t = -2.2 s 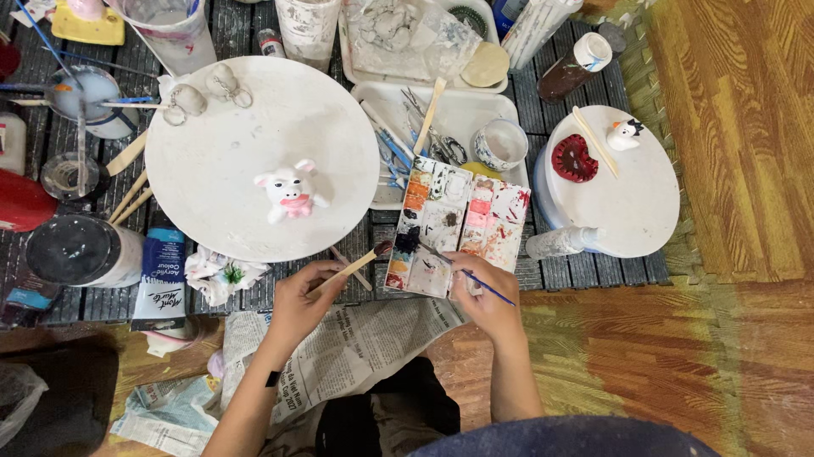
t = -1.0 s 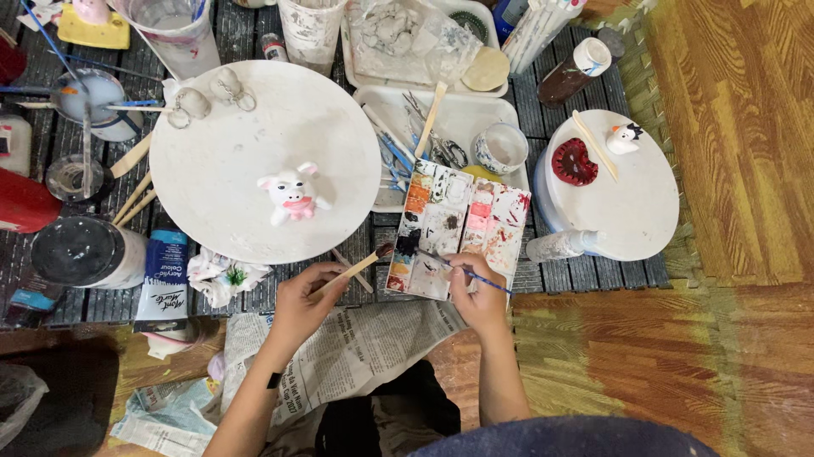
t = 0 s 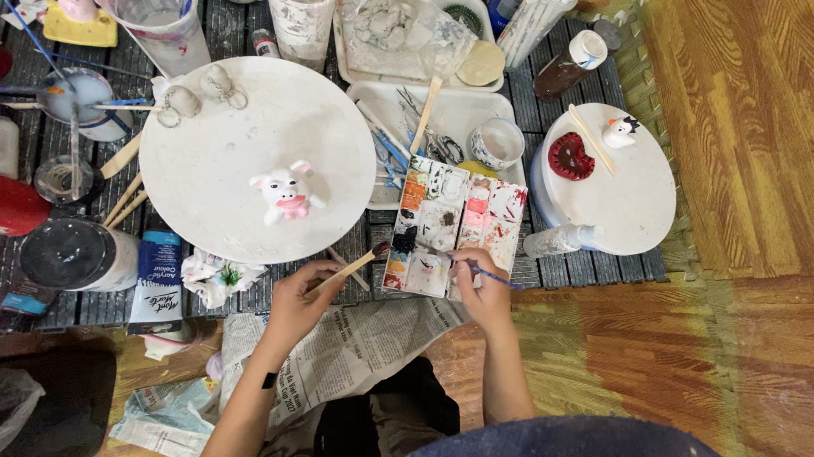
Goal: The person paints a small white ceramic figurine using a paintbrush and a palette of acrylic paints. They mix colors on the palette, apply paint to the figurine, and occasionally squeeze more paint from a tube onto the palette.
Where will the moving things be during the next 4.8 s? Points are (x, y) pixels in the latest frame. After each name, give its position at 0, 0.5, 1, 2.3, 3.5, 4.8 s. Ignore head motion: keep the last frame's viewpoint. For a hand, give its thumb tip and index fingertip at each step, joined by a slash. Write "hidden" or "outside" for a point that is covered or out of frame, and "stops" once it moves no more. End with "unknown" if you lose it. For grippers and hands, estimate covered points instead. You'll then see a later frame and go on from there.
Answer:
right hand: (459, 263)/(457, 256) (455, 265)/(451, 258) (443, 269)/(439, 258) (449, 269)/(445, 262) (456, 260)/(452, 254) (458, 266)/(455, 262)

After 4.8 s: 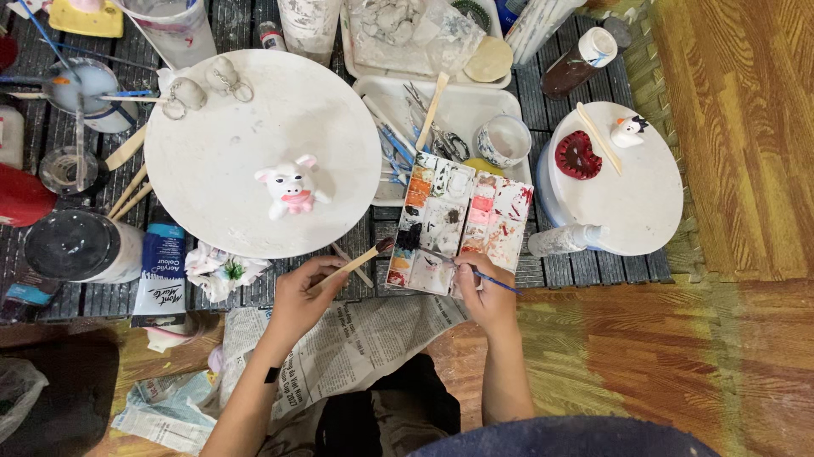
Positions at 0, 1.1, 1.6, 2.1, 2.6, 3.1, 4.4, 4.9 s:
blue-handled paintbrush: (469, 269) (472, 245) (467, 261) (466, 265) (463, 266) (464, 269) (476, 264) (482, 262)
right hand: (462, 263)/(459, 260) (473, 239)/(462, 240) (461, 259)/(458, 254) (458, 263)/(455, 257) (452, 265)/(447, 259) (456, 268)/(449, 256) (471, 262)/(466, 256) (485, 261)/(476, 257)

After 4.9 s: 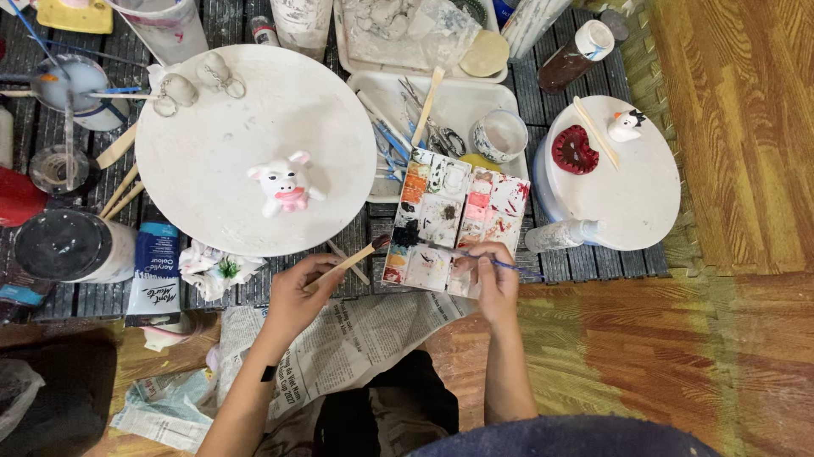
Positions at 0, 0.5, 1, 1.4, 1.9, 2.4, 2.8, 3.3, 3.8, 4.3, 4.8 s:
blue-handled paintbrush: (480, 258) (464, 263) (465, 261) (472, 263) (468, 257) (459, 267) (467, 258) (464, 259) (453, 260) (461, 261) (459, 267)
right hand: (482, 258)/(474, 253) (458, 263)/(453, 253) (457, 262)/(453, 249) (466, 262)/(461, 256) (460, 254)/(457, 250) (452, 266)/(445, 256) (461, 256)/(456, 250) (456, 259)/(453, 254) (442, 258)/(439, 251) (451, 257)/(448, 251) (453, 266)/(445, 255)

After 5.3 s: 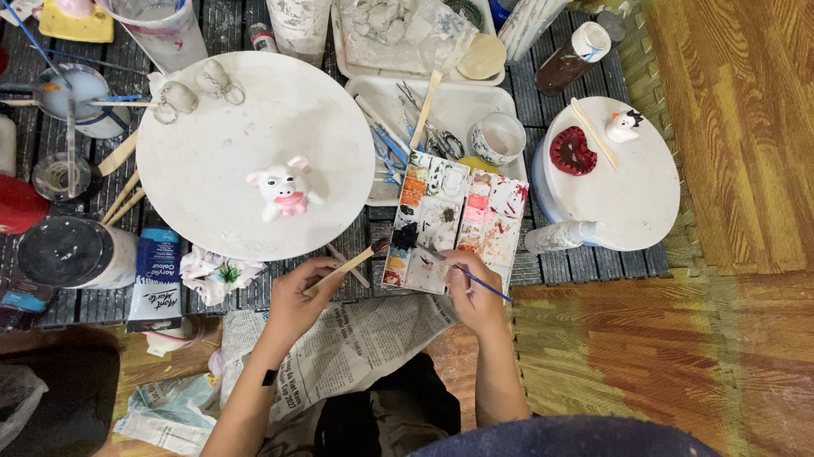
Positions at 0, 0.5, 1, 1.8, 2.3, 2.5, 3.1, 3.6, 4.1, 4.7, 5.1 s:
blue-handled paintbrush: (463, 272) (469, 267) (477, 261) (466, 266) (471, 267) (479, 269) (455, 298) (477, 290) (478, 267) (479, 262) (484, 272)
wooden craft stick with dark paint on its tip: (348, 265) (348, 265) (348, 265) (359, 265) (364, 268) (363, 268) (369, 268) (361, 262) (369, 266) stops
left hand: (339, 277)/(337, 264) (339, 277)/(337, 264) (340, 277)/(339, 262) (351, 277)/(353, 261) (354, 281)/(356, 263) (352, 280)/(354, 262) (354, 282)/(360, 267) (350, 278)/(352, 257) (358, 280)/(359, 260) (367, 285)/(369, 268) (365, 283)/(365, 265)
right hand: (454, 268)/(447, 256) (460, 264)/(456, 257) (482, 257)/(473, 257) (464, 265)/(460, 262) (470, 265)/(466, 263) (479, 268)/(476, 266) (444, 290)/(447, 291) (469, 284)/(469, 282) (478, 266)/(475, 262) (481, 258)/(477, 260) (484, 267)/(482, 267)

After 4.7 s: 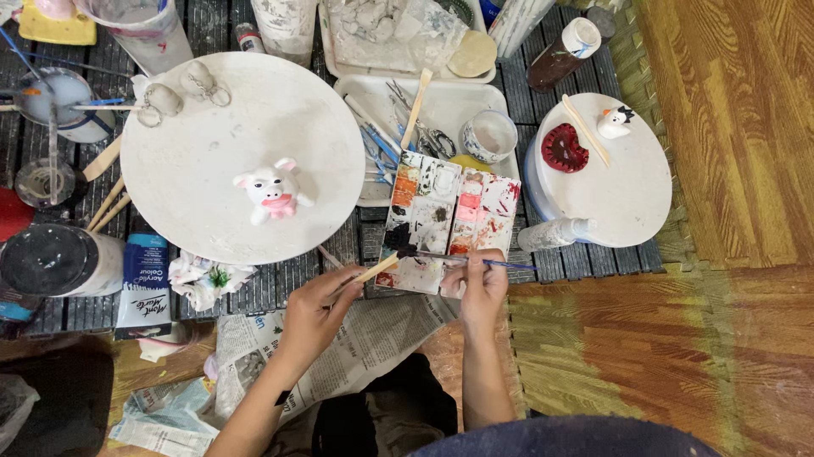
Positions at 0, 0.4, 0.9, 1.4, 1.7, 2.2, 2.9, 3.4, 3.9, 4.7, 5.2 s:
blue-handled paintbrush: (473, 260) (478, 270) (478, 275) (467, 280) (460, 284) (451, 295) (457, 288) (449, 300) (468, 262) (458, 263) (454, 266)
wooden craft stick with dark paint on its tip: (371, 272) (366, 270) (364, 271) (364, 273) (362, 273) (361, 272) (363, 271) (362, 271) (347, 265) stops
left hand: (360, 286)/(362, 269) (358, 284)/(358, 266) (357, 283)/(356, 267) (354, 286)/(355, 267) (353, 287)/(354, 268) (352, 287)/(352, 268) (358, 284)/(355, 268) (355, 284)/(352, 266) (341, 279)/(336, 262) stops
right hand: (475, 256)/(471, 258) (478, 265)/(476, 265) (470, 271)/(471, 270) (463, 277)/(462, 274) (454, 280)/(455, 278) (441, 287)/(440, 289) (448, 284)/(449, 278) (440, 288)/(438, 285) (462, 262)/(463, 256) (447, 260)/(450, 257) (441, 261)/(440, 255)

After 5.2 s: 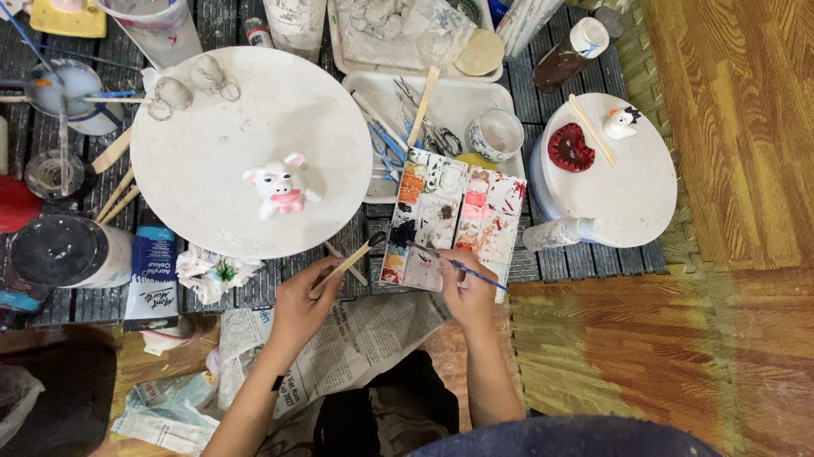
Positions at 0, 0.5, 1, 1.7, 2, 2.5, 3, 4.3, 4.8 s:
blue-handled paintbrush: (458, 265) (460, 265) (469, 278) (475, 277) (475, 277) (474, 269) (504, 274) (489, 266) (481, 263)
wooden craft stick with dark paint on its tip: (346, 264) (345, 265) (366, 257) (364, 252) (369, 254) (361, 250) (388, 244) (373, 240) (369, 245)
left hand: (339, 277)/(337, 259) (342, 281)/(335, 259) (350, 272)/(350, 260) (357, 266)/(354, 246) (351, 267)/(352, 255) (348, 262)/(347, 249) (369, 266)/(372, 251) (351, 278)/(349, 257) (295, 294)/(292, 283)
right hand: (445, 260)/(445, 254) (449, 260)/(450, 254) (460, 276)/(464, 271) (469, 276)/(474, 270) (468, 274)/(473, 270) (467, 269)/(471, 264) (500, 272)/(505, 268) (485, 264)/(485, 259) (475, 259)/(477, 260)

